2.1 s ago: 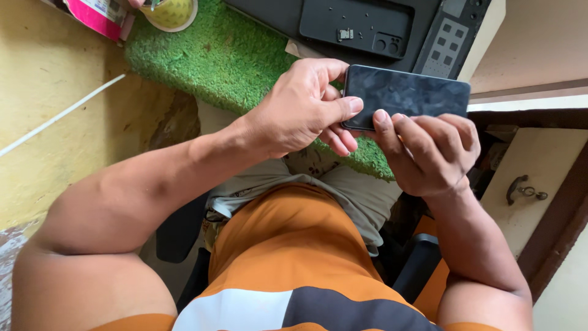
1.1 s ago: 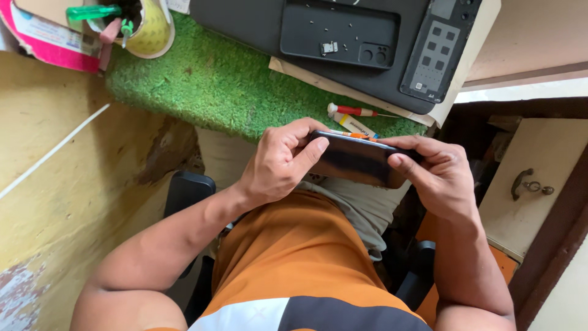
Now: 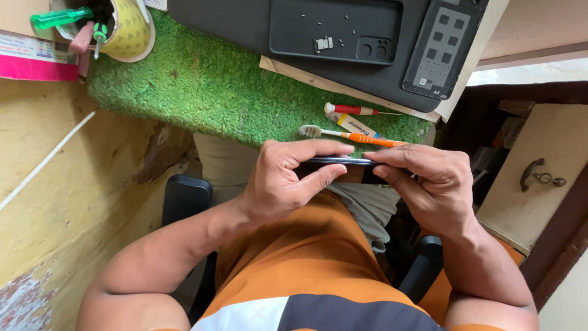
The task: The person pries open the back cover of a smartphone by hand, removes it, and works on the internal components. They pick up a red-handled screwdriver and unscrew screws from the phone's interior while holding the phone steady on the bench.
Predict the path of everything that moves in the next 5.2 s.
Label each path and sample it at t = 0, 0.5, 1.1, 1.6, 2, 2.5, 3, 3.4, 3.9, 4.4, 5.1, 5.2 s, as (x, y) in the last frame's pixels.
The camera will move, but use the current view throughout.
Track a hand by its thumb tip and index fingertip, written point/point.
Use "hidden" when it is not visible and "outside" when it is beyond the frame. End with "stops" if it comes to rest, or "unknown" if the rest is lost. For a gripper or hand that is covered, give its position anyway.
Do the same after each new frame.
black smartphone: (354, 165) (352, 170) (359, 155) (359, 149) (361, 147) (368, 148) (392, 190) (378, 187) (379, 193) (387, 205) (383, 207) (378, 204)
left hand: (338, 169)/(345, 152) (341, 168)/(346, 154) (339, 162)/(344, 147) (334, 155)/(341, 144) (332, 153)/(335, 143) (352, 170)/(350, 142) (382, 198)/(386, 193) (374, 201)/(375, 185) (366, 198)/(368, 184) (376, 218)/(382, 210) (368, 227)/(376, 225) (369, 229)/(377, 227)
right hand: (376, 169)/(373, 153) (361, 168)/(361, 154) (380, 154)/(389, 143) (400, 148)/(415, 142) (405, 151)/(420, 145) (409, 163)/(427, 153) (394, 191)/(423, 180) (395, 185)/(417, 175) (385, 194)/(412, 178) (377, 201)/(402, 193) (401, 212)/(442, 194) (403, 205)/(437, 197)

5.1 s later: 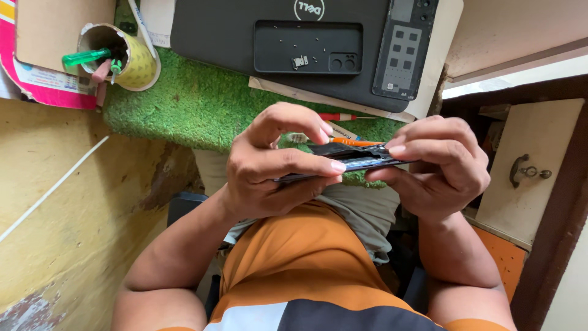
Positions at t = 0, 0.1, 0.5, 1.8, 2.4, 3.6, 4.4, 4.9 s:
black smartphone: (347, 162) (344, 162) (350, 168) (223, 97) (236, 145) (269, 145) (291, 135) (288, 136)
orange and white toothbrush: (342, 141) (342, 141) (342, 141) (335, 132) (330, 135) (333, 105) stops
left hand: (335, 181)/(336, 169) (337, 182)/(338, 171) (332, 197)/(341, 198) (206, 106)/(209, 92) (228, 144)/(238, 134) (279, 142)/(293, 119) (296, 139)/(309, 114) (292, 145)/(302, 116)
right hand: (367, 170)/(397, 148) (368, 165)/(395, 152) (388, 157)/(406, 148) (338, 141)/(346, 127) (339, 135)/(348, 120) (343, 150)/(340, 143) (345, 131)/(349, 128) (342, 129)/(347, 128)

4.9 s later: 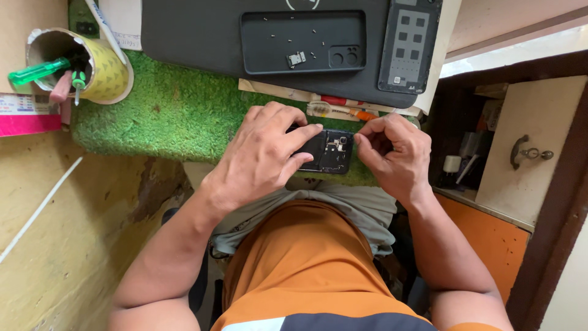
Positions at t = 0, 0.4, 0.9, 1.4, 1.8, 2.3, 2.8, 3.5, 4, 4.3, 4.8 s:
red-handled screwdriver: (338, 101) (338, 101) (338, 101) (338, 101) (338, 101) (338, 101) (306, 109) (467, 116) (429, 126) (409, 135) (401, 135)
left hand: (309, 160)/(318, 127) (307, 160)/(315, 125) (309, 160)/(317, 126) (303, 183)/(316, 131) (329, 175)/(333, 139) (325, 173)/(324, 137) (324, 174)/(322, 145) (330, 187)/(342, 149) (333, 180)/(349, 144) stops
right hand: (359, 135)/(366, 134) (360, 137)/(360, 130) (364, 137)/(364, 128) (367, 116)/(359, 105) (345, 123)/(340, 109) (341, 121)/(339, 117) (328, 123)/(323, 107) (461, 114)/(486, 101) (416, 135)/(468, 108) (394, 143)/(435, 116) (387, 142)/(424, 119)

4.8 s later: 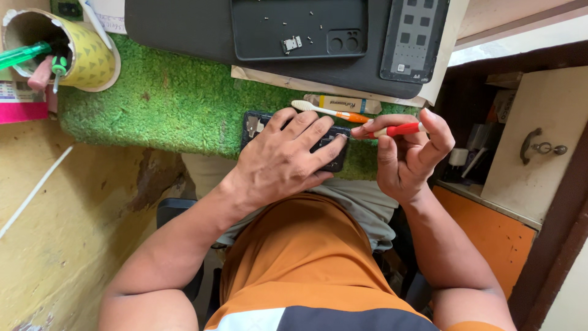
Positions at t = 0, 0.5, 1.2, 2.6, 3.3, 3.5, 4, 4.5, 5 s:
red-handled screwdriver: (397, 131) (391, 131) (360, 139) (344, 152) (346, 149) (346, 147) (347, 152) (349, 155) (374, 155)
left hand: (327, 173)/(341, 135) (327, 173)/(342, 135) (326, 176)/(339, 135) (318, 182)/(325, 130) (293, 177)/(314, 110) (294, 178)/(313, 107) (296, 178)/(312, 105) stops
right hand: (383, 137)/(423, 113) (379, 137)/(415, 117) (355, 136)/(367, 123) (363, 146)/(363, 134) (366, 143)/(370, 124) (361, 136)/(369, 128) (354, 148)/(370, 127) (357, 144)/(374, 125) (382, 131)/(403, 120)

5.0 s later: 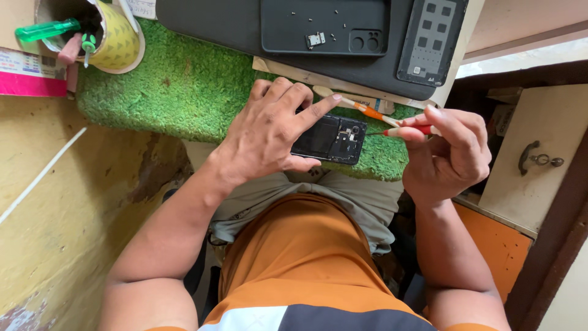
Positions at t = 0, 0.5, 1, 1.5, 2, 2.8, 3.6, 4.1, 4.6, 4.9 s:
red-handled screwdriver: (409, 131) (416, 126) (422, 121) (427, 117) (418, 125) (396, 132) (392, 130) (394, 132) (431, 131) (446, 138)
left hand: (314, 169)/(337, 96) (317, 169)/(337, 97) (322, 175)/(344, 108) (350, 166)/(363, 127) (350, 170)/(363, 131) (349, 170)/(364, 130) (349, 171)/(357, 125) (347, 173)/(357, 126) (364, 136)/(361, 134) (371, 132)/(369, 130)
right hand: (403, 122)/(426, 111) (366, 134)/(370, 125) (387, 111)/(395, 113) (425, 123)/(414, 104) (438, 118)/(441, 117) (386, 145)/(392, 126) (390, 140)/(401, 124) (385, 137)/(402, 113) (435, 130)/(454, 114) (443, 139)/(468, 123)

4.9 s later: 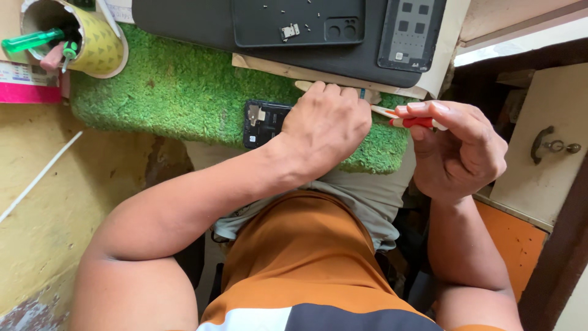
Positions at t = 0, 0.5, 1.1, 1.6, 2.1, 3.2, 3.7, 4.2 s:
red-handled screwdriver: (415, 122) (427, 124) (423, 119) (399, 126) (379, 163) (385, 157) (407, 122) (425, 122)
tiny screw: hidden hidden hidden (327, 145) (336, 152) (353, 168) hidden hidden
left hand: (350, 121)/(348, 120) (352, 117)/(350, 114) (325, 119)/(323, 112) (322, 145)/(321, 141) (333, 158)/(330, 151) (341, 171)/(342, 160) (316, 138)/(315, 130) (318, 138)/(316, 133)
right hand: (415, 123)/(435, 104) (427, 123)/(446, 103) (428, 118)/(443, 94) (386, 136)/(383, 115) (339, 156)/(348, 148) (356, 165)/(357, 164) (374, 120)/(369, 113) (394, 118)/(389, 115)

